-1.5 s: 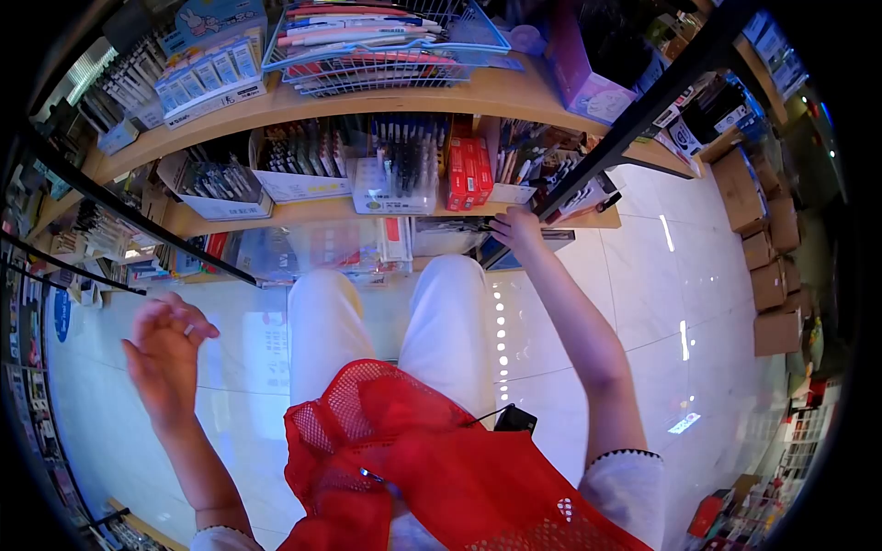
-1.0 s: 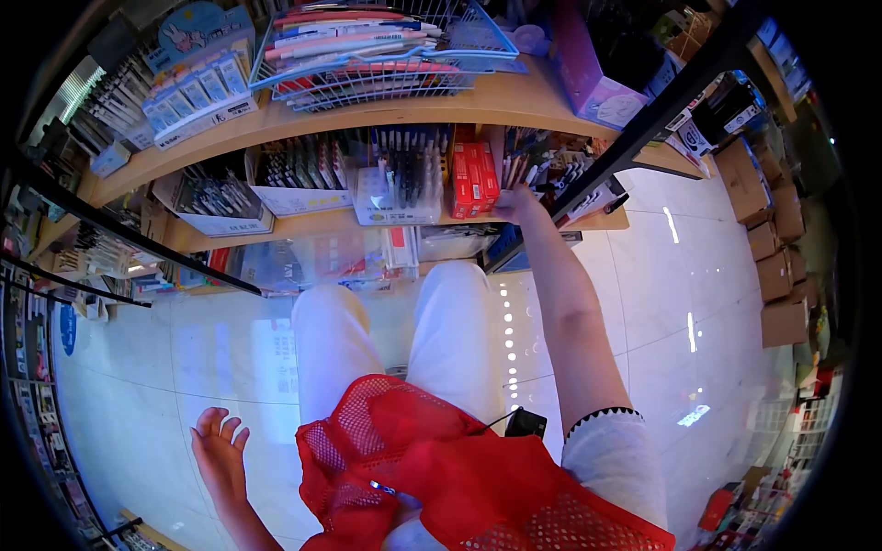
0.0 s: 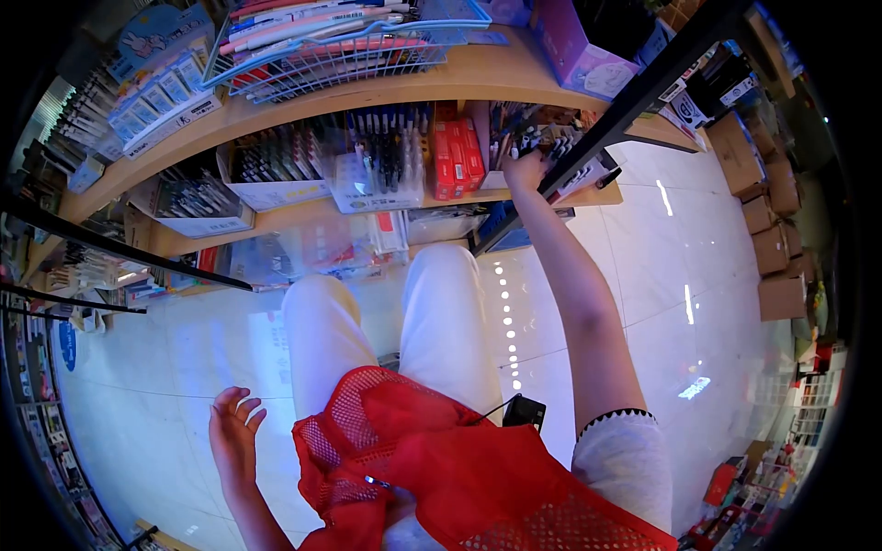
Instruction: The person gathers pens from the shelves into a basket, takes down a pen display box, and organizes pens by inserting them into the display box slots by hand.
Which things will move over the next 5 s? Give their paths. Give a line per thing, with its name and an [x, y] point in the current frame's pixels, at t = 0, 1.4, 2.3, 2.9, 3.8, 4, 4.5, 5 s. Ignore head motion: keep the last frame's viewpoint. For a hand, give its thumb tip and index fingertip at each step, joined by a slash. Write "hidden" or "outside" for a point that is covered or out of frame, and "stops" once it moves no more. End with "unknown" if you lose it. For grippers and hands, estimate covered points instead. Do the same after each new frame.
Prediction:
bunch of pastel pens: [521, 143] [512, 148] [523, 138] [532, 131] [343, 350] [306, 333] outside [532, 195]
right hand: [504, 155]/[533, 153] [492, 146]/[522, 141] [512, 132]/[521, 128] [521, 118]/[538, 112] [312, 333]/[317, 317] [322, 327]/[309, 311] [471, 301]/[437, 280] [500, 168]/[517, 147]

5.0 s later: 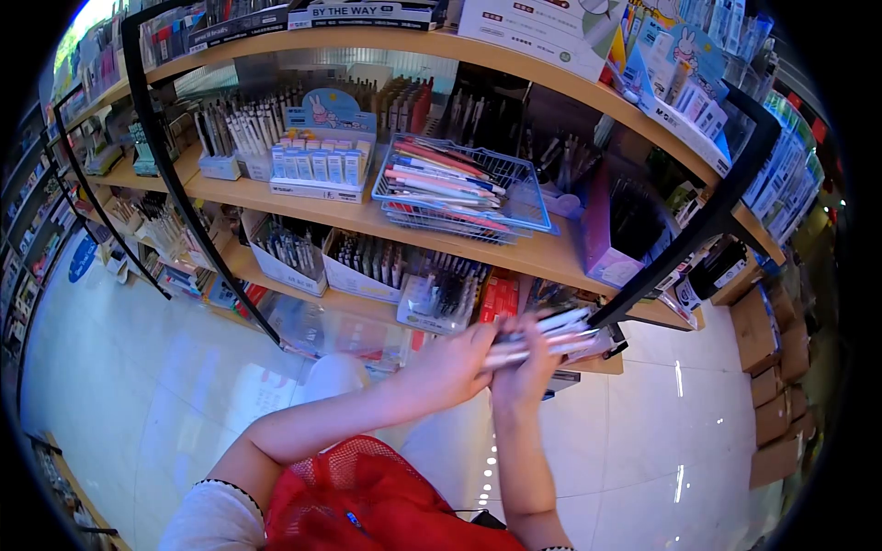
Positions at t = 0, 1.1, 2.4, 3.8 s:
blue wire basket of pens: [458, 189] [462, 189] [347, 294] [244, 386]
dark pen display box: [485, 113] [485, 113] [485, 113] [473, 130]
left hand: [494, 372]/[491, 331] [339, 213]/[348, 208] [243, 328]/[284, 306] [173, 429]/[198, 394]
right hand: [527, 321]/[540, 311] [523, 181]/[531, 184] [442, 316]/[431, 310] [484, 168]/[468, 172]

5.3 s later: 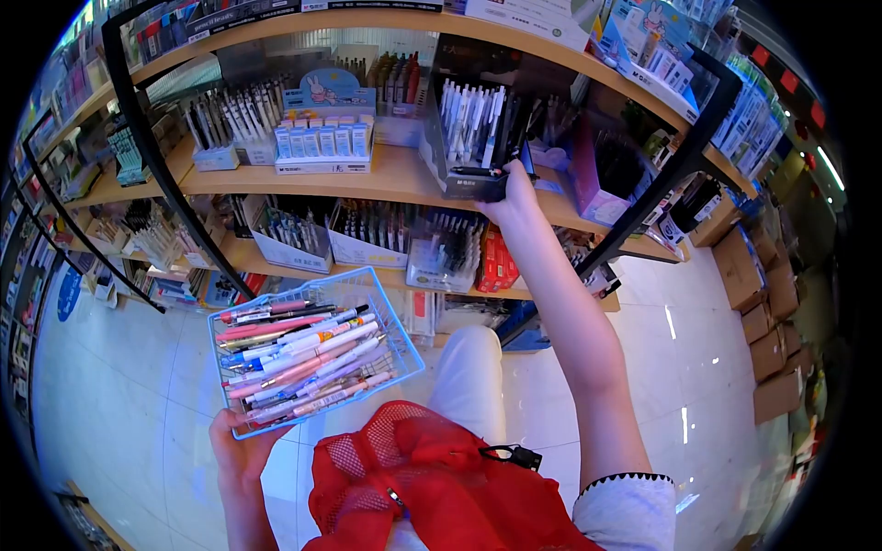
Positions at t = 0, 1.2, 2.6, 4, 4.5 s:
blue wire basket of pens: [311, 353] [483, 155] hidden hidden hidden
dark pen display box: [480, 127] [621, 306] [431, 378] [445, 392] [439, 392]
black pen: hidden hidden [470, 420] [457, 437] [464, 432]
white pen: hidden hidden [443, 383] [444, 405] [438, 403]
left hand: [237, 415]/[256, 367] [424, 143]/[436, 143] [428, 419]/[370, 365] [397, 419]/[392, 376] [392, 418]/[389, 377]
right hand: [500, 162]/[486, 153] [631, 359]/[612, 346] [473, 402]/[482, 390] [493, 423]/[492, 418] [494, 425]/[489, 420]

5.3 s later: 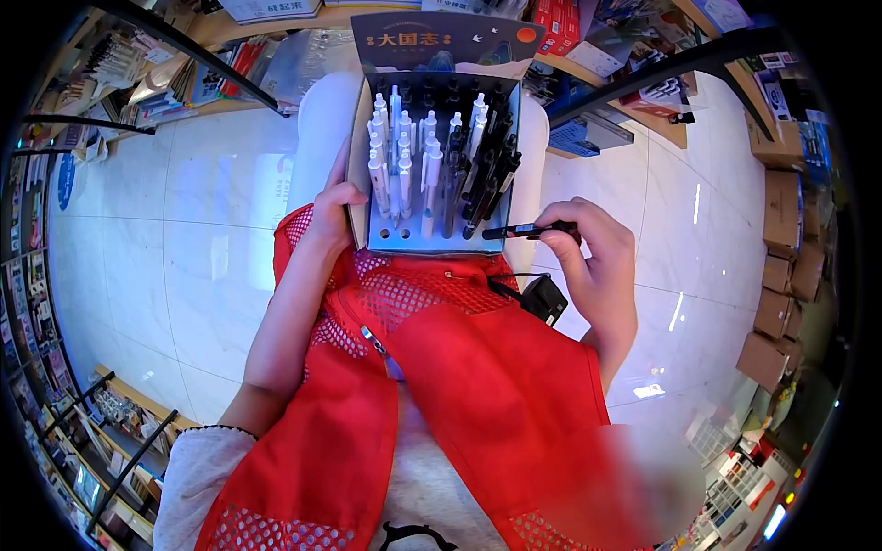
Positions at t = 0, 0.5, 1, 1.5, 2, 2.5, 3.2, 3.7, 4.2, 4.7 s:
dark pen display box: [441, 149] [454, 157] [474, 158] [471, 157] stops
black pen: [529, 230] [506, 227] [506, 230] [506, 233] [504, 232] [506, 231] [510, 230] hidden hidden hidden
white pen: [431, 186] [448, 200] [474, 217] [477, 210] [476, 212] [479, 215] [483, 217] [465, 222] stops
left hand: [359, 196]/[372, 127] [373, 197]/[387, 128] [399, 205]/[403, 126] [401, 202]/[401, 130] [394, 200]/[398, 130] [398, 200]/[401, 129] [398, 201]/[407, 129] [395, 201]/[404, 132] stops
right hand: [538, 232]/[548, 223] [515, 210]/[523, 206] [479, 192]/[491, 168] [501, 187]/[503, 161] [484, 198]/[484, 166] [499, 199]/[508, 186] [519, 212]/[521, 202] [500, 214]/[479, 207] [486, 209]/[472, 203] [457, 183]/[462, 162]

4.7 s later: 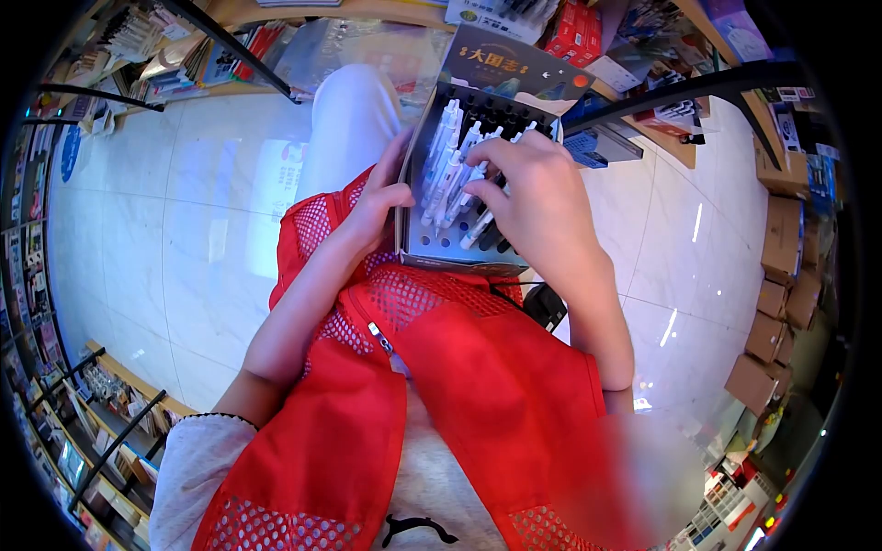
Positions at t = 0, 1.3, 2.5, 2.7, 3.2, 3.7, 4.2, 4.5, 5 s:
dark pen display box: [487, 157] [516, 137] [535, 129] [535, 129] [536, 130] [538, 131] stops
white pen: [478, 227] [514, 184] [526, 178] [528, 177] [524, 182] [520, 188] hidden hidden hidden
white pen: [464, 193] [534, 152] [510, 168] [512, 171] [510, 171] [509, 175] [508, 189] stops
left hand: [411, 199]/[420, 132] [447, 148]/[463, 94] [477, 138]/[490, 90] [479, 138]/[490, 92] [480, 137]/[495, 92] [479, 140]/[494, 91] [482, 145]/[491, 91] [482, 147]/[485, 92] [488, 159]/[484, 98]
right hand: [479, 186]/[485, 167] [570, 147]/[570, 137] [520, 173]/[518, 152] [549, 173]/[550, 149] [548, 169]/[542, 160] [527, 170]/[533, 152] [516, 150]/[526, 135] [521, 148]/[528, 134] [521, 141]/[522, 134]

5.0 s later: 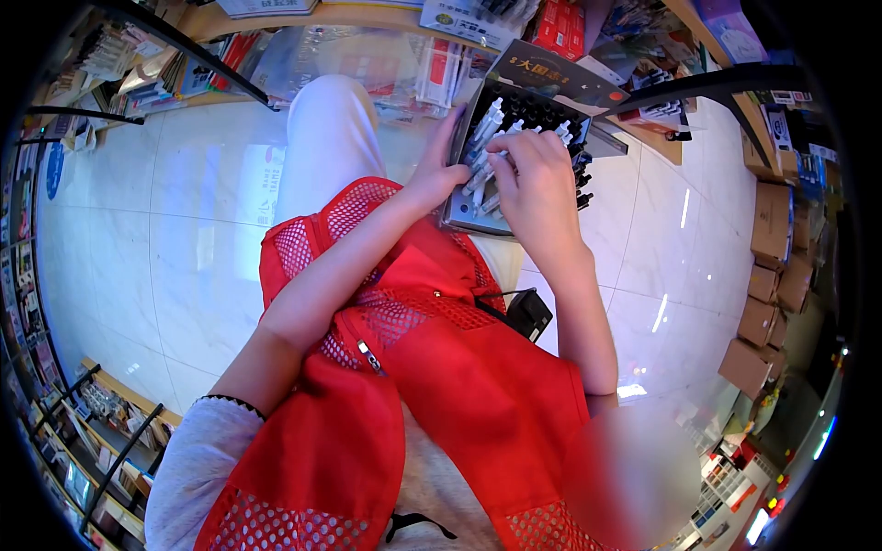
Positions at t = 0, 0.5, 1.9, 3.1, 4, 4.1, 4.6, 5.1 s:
white pen: [492, 204] [496, 205] hidden hidden [510, 208] [510, 208] [511, 218] [504, 212]
white pen: [481, 176] [486, 180] [479, 204] hidden [490, 205] [491, 206] [490, 215] [483, 209]
white pen: hidden hidden hidden [499, 174] [554, 179] [536, 173] [635, 218] [612, 184]
right hand: [497, 161]/[499, 153] [505, 170]/[509, 163] [481, 203]/[487, 190] [466, 191]/[478, 199] [588, 239]/[590, 169] [574, 247]/[586, 161] [580, 202]/[589, 194] [570, 168]/[569, 173]

